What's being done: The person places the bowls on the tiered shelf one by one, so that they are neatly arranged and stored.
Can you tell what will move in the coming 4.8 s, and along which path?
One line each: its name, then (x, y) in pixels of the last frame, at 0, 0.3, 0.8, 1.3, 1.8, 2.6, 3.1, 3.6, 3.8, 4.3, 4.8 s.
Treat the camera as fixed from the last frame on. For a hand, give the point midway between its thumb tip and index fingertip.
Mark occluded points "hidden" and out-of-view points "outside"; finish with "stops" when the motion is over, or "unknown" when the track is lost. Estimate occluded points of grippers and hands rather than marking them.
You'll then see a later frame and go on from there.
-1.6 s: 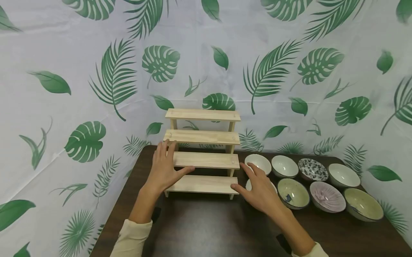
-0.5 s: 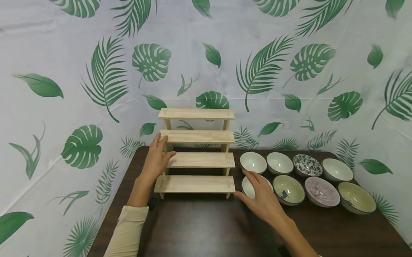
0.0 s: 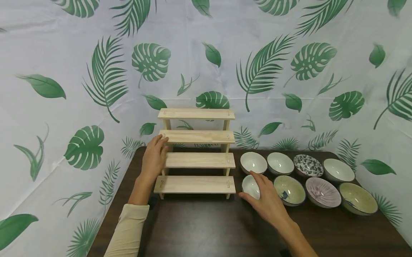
right hand: (247, 181) (255, 181) (271, 182) (284, 186) (296, 185) (311, 190) (322, 193) (335, 194) (340, 194) (355, 196) (364, 202)

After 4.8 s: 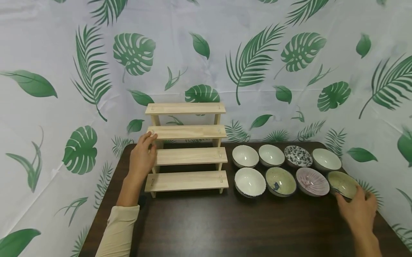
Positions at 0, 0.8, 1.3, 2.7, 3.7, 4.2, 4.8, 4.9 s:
olive-green bowl with blue motif: (344, 186) (343, 186) (346, 187) (322, 165) (276, 153) (263, 150) (246, 141) (243, 140)
right hand: (351, 190) (347, 184) (348, 187) (320, 171) (279, 158) (268, 154) (252, 145) (248, 144)

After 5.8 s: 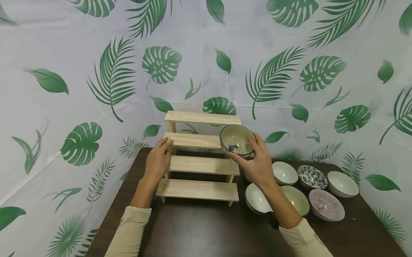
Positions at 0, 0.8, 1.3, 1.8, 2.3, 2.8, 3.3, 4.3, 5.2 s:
olive-green bowl with blue motif: (238, 141) (221, 128) (210, 121) (199, 115) (192, 111) (187, 109) (182, 108) (178, 107) (178, 107)
right hand: (242, 145) (223, 131) (213, 124) (202, 117) (194, 112) (189, 108) (183, 107) (184, 101) (200, 121)

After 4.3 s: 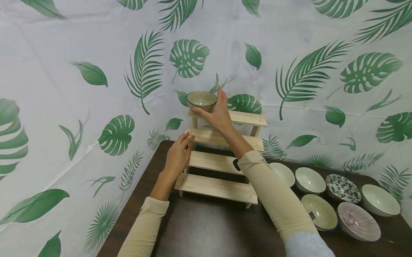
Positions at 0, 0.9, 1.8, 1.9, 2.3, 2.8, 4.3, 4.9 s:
right hand: (209, 97) (224, 119) (249, 136) (253, 137) (266, 145) (276, 156) (337, 184) (359, 186)

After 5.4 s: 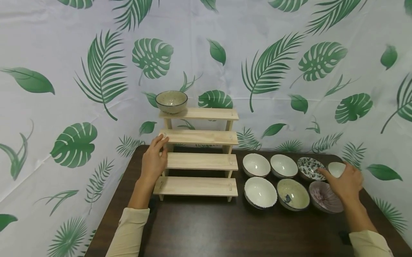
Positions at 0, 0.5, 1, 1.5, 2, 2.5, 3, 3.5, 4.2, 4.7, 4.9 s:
white bowl with dark rim: (340, 172) (340, 172) (340, 171) (340, 170) (345, 172) (349, 163) (340, 162) (327, 157) (310, 151) (299, 148) (296, 149)
right hand: (336, 165) (344, 168) (344, 167) (339, 168) (346, 170) (350, 164) (337, 161) (323, 154) (305, 149) (294, 146) (290, 145)

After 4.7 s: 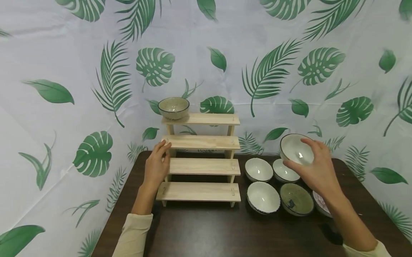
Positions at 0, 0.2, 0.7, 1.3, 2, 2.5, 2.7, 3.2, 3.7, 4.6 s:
white bowl with dark rim: (297, 150) (294, 149) (281, 146) (262, 139) (250, 132) (244, 125) (242, 124) (238, 119) (235, 113) (231, 110)
right hand: (295, 149) (291, 148) (279, 146) (261, 138) (249, 131) (244, 125) (242, 123) (239, 117) (236, 111) (232, 107)

